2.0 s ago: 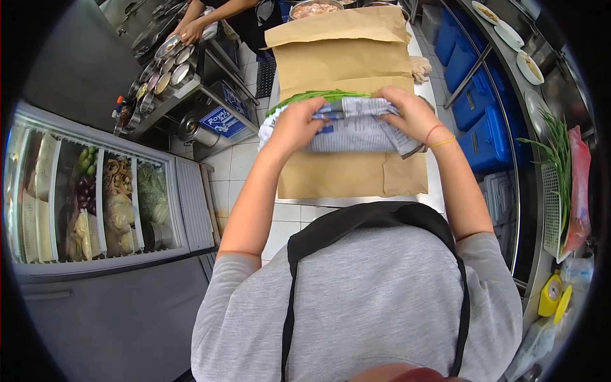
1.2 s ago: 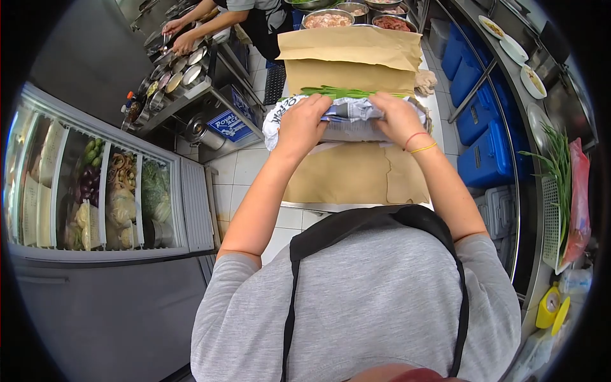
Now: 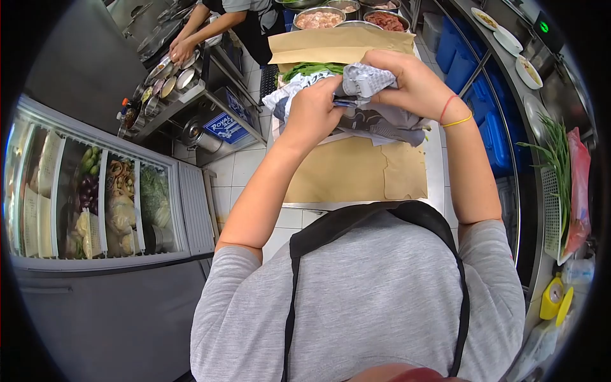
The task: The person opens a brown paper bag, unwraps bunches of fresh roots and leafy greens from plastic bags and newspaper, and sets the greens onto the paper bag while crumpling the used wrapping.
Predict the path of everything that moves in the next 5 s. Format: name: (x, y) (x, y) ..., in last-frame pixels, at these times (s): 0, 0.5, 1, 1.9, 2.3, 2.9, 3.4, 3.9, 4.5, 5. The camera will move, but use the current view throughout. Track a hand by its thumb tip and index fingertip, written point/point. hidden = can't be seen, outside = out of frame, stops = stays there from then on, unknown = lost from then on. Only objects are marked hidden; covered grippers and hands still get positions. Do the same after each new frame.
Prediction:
blue-grey and black printed newspaper sheet: (353, 103) (354, 91) (346, 81) (389, 30) (449, 31) (442, 116) (451, 119) (406, 151) (397, 138) (391, 127)
pinkish newspaper sheet: (329, 139) (329, 139) (329, 139) (329, 139) (329, 139) (329, 139) (329, 139) (302, 92) (312, 91) (318, 93)
left hand: (339, 107)/(342, 80) (333, 85)/(336, 66) (363, 82)/(297, 12) (362, 39)/outside (415, 122)/(406, 84) (422, 94)/(426, 94) (368, 110)/(371, 93) (321, 113)/(322, 105) (328, 91)/(321, 87) (334, 96)/(327, 82)
right hand: (372, 99)/(360, 69) (365, 88)/(346, 52) (368, 32)/(347, 8) outside (482, 29)/(473, 10) (452, 138)/(451, 116) (458, 123)/(458, 107) (418, 147)/(406, 138) (408, 130)/(396, 120) (403, 120)/(388, 106)

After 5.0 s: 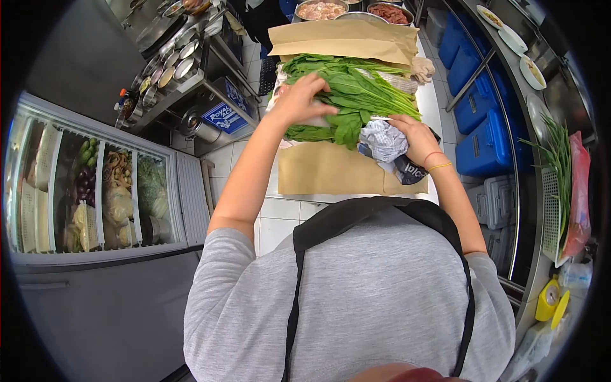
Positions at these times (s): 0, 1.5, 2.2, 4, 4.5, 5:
blue-grey and black printed newspaper sheet: (391, 146) (424, 45) (424, 35) hidden (307, 63) (260, 72)
pinkish newspaper sheet: (310, 115) (320, 51) (307, 43) hidden (332, 100) (309, 73)
bunch of leafy greens: (355, 92) (344, 7) hidden (377, 83) stops
small white paper scrap: (388, 160) (388, 160) (388, 160) (388, 160) (388, 160) (402, 157)
left hand: (331, 109)/(325, 92) (288, 40)/(285, 36) (266, 4)/(262, 3) unknown
right hand: (405, 140)/(391, 123) (426, 46)/(411, 24) (420, 15)/outside unknown

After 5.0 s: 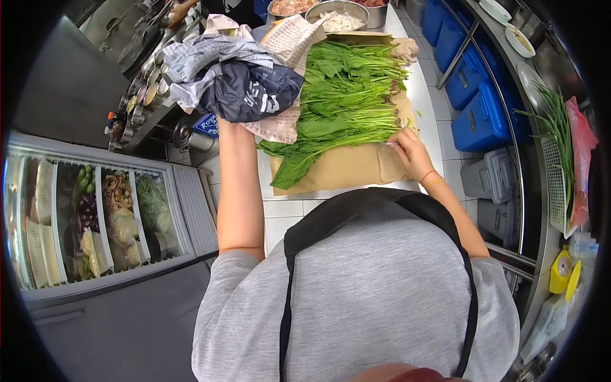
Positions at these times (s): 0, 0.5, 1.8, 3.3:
blue-grey and black printed newspaper sheet: (234, 78) (295, 97) (243, 133) (384, 100)
pinkish newspaper sheet: (282, 72) (328, 46) (265, 87) (350, 110)
small white paper scrap: (392, 144) (366, 67) (306, 106) hidden
left hand: (206, 65)/(220, 40) (279, 74)/(288, 60) (238, 107)/(250, 91) (376, 136)/(374, 118)
right hand: (393, 146)/(392, 142) (376, 78)/(372, 71) (420, 118)/(421, 115) (383, 129)/(407, 94)

